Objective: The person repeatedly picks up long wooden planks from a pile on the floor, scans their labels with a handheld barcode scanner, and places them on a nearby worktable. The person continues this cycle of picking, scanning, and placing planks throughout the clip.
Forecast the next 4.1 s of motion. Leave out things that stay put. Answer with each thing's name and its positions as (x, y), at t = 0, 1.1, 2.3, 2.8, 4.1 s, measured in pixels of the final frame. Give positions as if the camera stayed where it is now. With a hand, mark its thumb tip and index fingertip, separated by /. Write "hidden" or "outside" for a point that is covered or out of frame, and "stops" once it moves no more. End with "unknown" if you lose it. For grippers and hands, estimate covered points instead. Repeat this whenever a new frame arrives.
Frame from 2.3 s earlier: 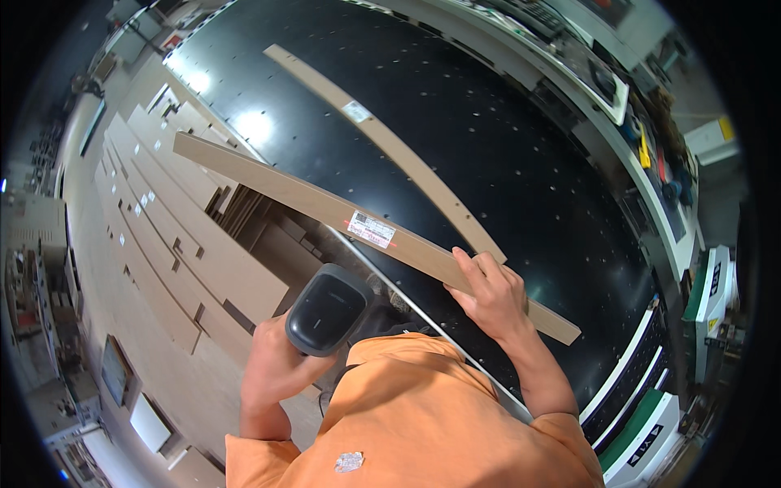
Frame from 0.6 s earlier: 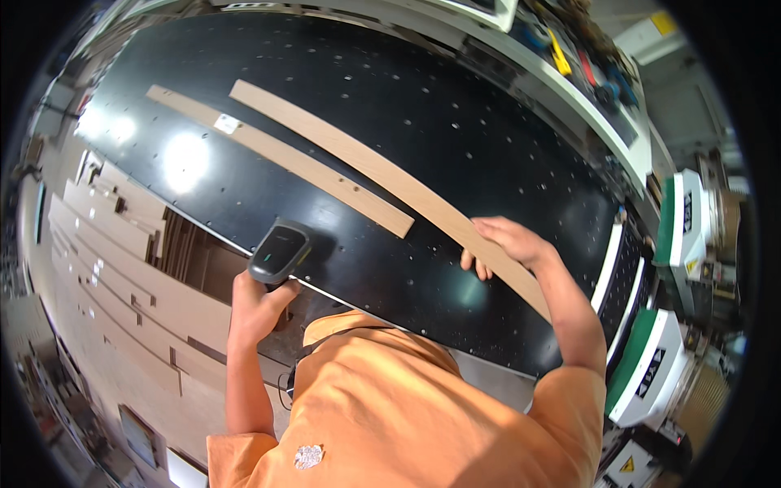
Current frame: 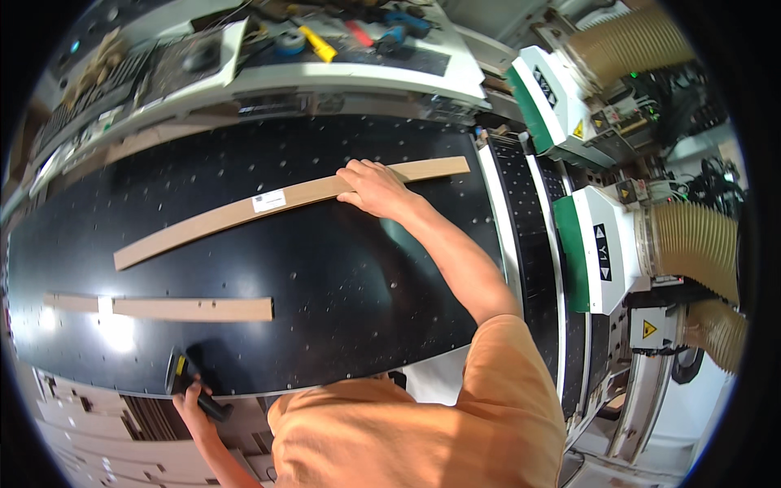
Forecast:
black handheld barcode scanner: (189, 382) (184, 383) (238, 462) outside outside
narrow labelled wooden plank: (299, 194) (358, 105) (95, 286) (95, 286) hidden
very long narrow wooden plank: hidden hidden outside outside (177, 456)
left hand: (195, 384)/(192, 374) (187, 386)/(189, 379) (246, 462)/(246, 456) outside outside
right hand: (344, 199)/(344, 180) (362, 119)/(378, 113) (231, 446)/(222, 442) (299, 464)/(292, 453) (482, 427)/(485, 412)

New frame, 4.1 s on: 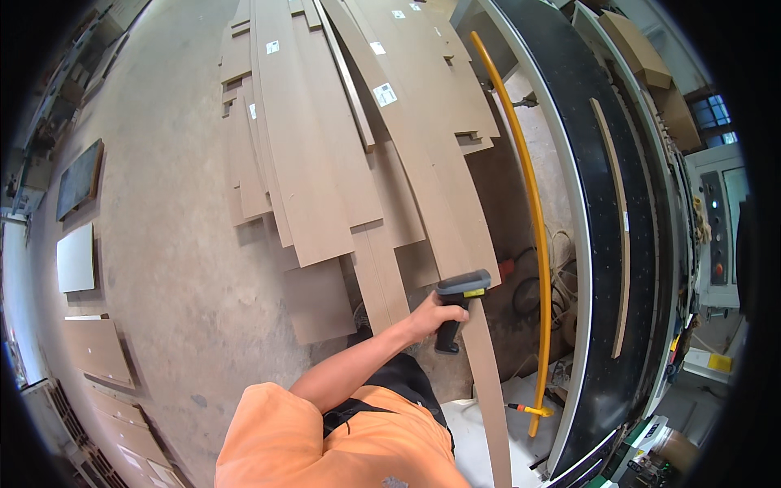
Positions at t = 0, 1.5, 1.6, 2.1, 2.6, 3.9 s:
black handheld barcode scanner: (459, 296) (172, 433) (143, 435) (93, 471) outside hidden
very long narrow wooden plank: (425, 195) (84, 307) (69, 335) (55, 410) outside outside
left hand: (466, 314)/(471, 299) (190, 450)/(187, 444) (157, 448)/(156, 443) (103, 475)/(104, 474) outside outside
right hand: outside (337, 405)/(342, 386) (276, 396)/(274, 377) (170, 413)/(163, 399) outside outside

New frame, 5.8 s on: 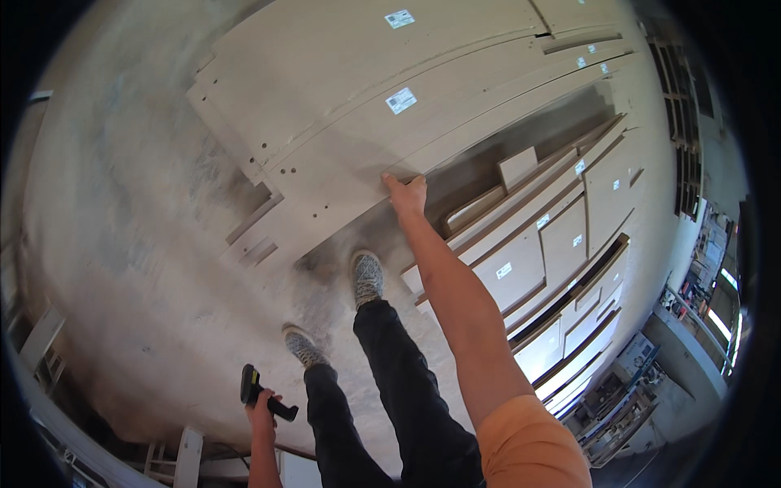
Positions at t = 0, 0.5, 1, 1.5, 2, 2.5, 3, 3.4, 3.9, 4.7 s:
black handheld barcode scanner: (259, 392) (265, 389) (361, 470) outside outside outside outside outside outside outside
very long narrow wooden plank: (433, 152) (488, 127) (488, 127) (488, 127) hidden hidden hidden hidden hidden hidden
left hand: (266, 390)/(268, 392) (279, 396)/(278, 395) (357, 485)/(347, 470) outside outside outside outside outside outside outside
right hand: (379, 176)/(400, 180) (397, 265)/(411, 257) (391, 463)/(389, 461) outside (349, 487)/(346, 486) (387, 485)/(385, 483) outside outside outside outside

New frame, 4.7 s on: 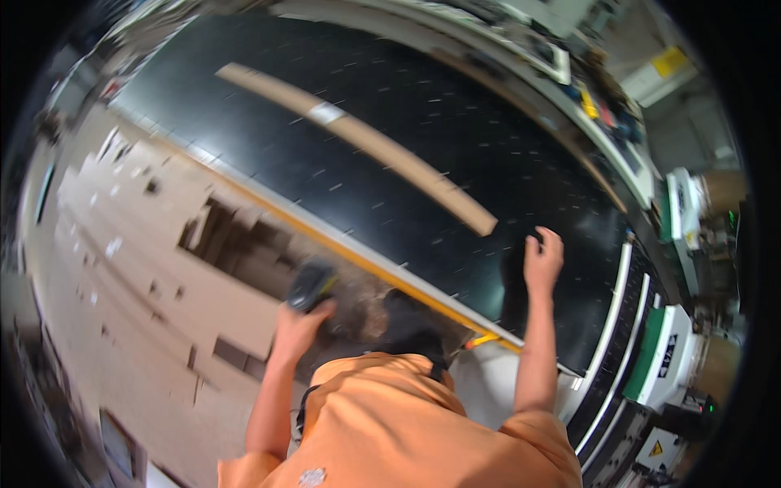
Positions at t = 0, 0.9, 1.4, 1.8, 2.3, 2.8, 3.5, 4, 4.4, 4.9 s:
black handheld barcode scanner: (311, 287) (325, 238) (241, 302) (200, 384) (207, 387) (218, 342) (404, 298) (412, 244) (446, 229) (366, 213)
narrow labelled wooden plank: (537, 112) (500, 129) (322, 106) (334, 138) stops
narrow labelled wooden plank: hidden hidden (112, 255) (112, 255) (144, 248) (251, 263) (423, 222) (472, 214) (488, 167) (516, 202)
left hand: (327, 306)/(322, 298) (349, 253)/(339, 252) (254, 308)/(254, 308) (206, 376)/(209, 377) (214, 384)/(220, 384) (232, 363)/(224, 355) (411, 335)/(400, 320) (430, 279)/(420, 275) (463, 258)/(453, 246) (384, 233)/(377, 201)
right hand: (534, 240)/(539, 231) (523, 159)/(521, 141) (359, 136)/(345, 109) (208, 253)/(196, 225) (248, 270)/(248, 251) (299, 277)/(290, 248) (440, 253)/(451, 219) (485, 247)/(498, 220) (529, 236)/(542, 213) (504, 199)/(516, 182)

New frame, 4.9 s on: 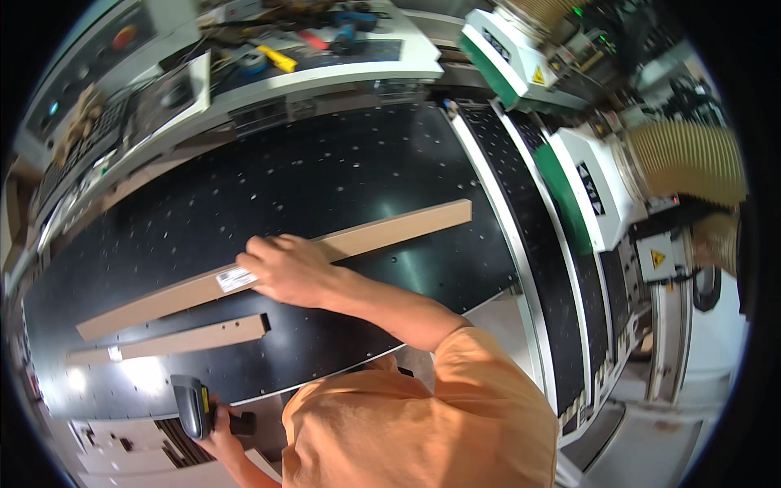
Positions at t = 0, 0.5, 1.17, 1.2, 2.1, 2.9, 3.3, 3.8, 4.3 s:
black handheld barcode scanner: (199, 409) (193, 390) (190, 400) (189, 402) (193, 407) (185, 403) (195, 406) (199, 392) (247, 469)
narrow labelled wooden plank: (275, 266) (293, 224) (285, 196) (285, 186) (329, 111) (337, 107) (327, 109) (263, 121) (263, 121)
left hand: (219, 407)/(197, 390) (211, 395)/(196, 377) (183, 398)/(191, 391) (180, 401)/(190, 393) (187, 407)/(197, 403) (178, 406)/(181, 402) (191, 404)/(198, 402) (199, 388)/(207, 388) (252, 466)/(247, 459)
right hand: (257, 288)/(249, 265) (261, 221)/(271, 238) (286, 197)/(294, 196) (293, 191)/(300, 182) (348, 123)/(358, 120) (324, 118)/(336, 107) (340, 127)/(339, 121) (344, 122)/(341, 114) (172, 237)/(166, 223)

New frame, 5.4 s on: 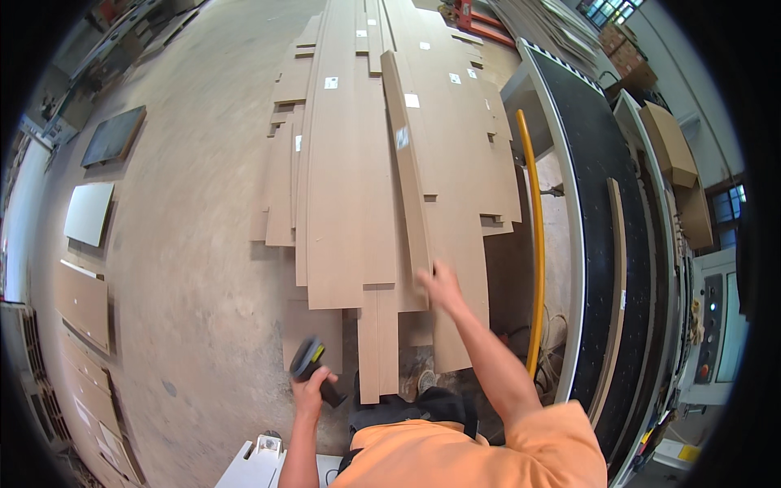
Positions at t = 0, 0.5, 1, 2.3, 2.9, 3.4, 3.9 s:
black handheld barcode scanner: (312, 365) (390, 333) (337, 354) (214, 445) (146, 451) (125, 462) (107, 485)
narrow labelled wooden plank: (404, 149) (405, 202) (403, 204) hidden hidden hidden hidden
shorter labelled wooden plank: (412, 104) (412, 104) (412, 104) (171, 324) (109, 379) (109, 416) (97, 442)
left hand: (322, 367)/(323, 365) (401, 348)/(397, 348) (355, 359)/(349, 354) (229, 453)/(230, 451) (147, 448)/(150, 446) (122, 457)/(124, 456) (104, 481)/(106, 480)
right hand: (419, 274)/(425, 271) (412, 344)/(425, 334) (411, 190)/(433, 172) (284, 373)/(268, 351) (148, 376)/(136, 360) (120, 412)/(116, 398) (107, 443)/(102, 431)

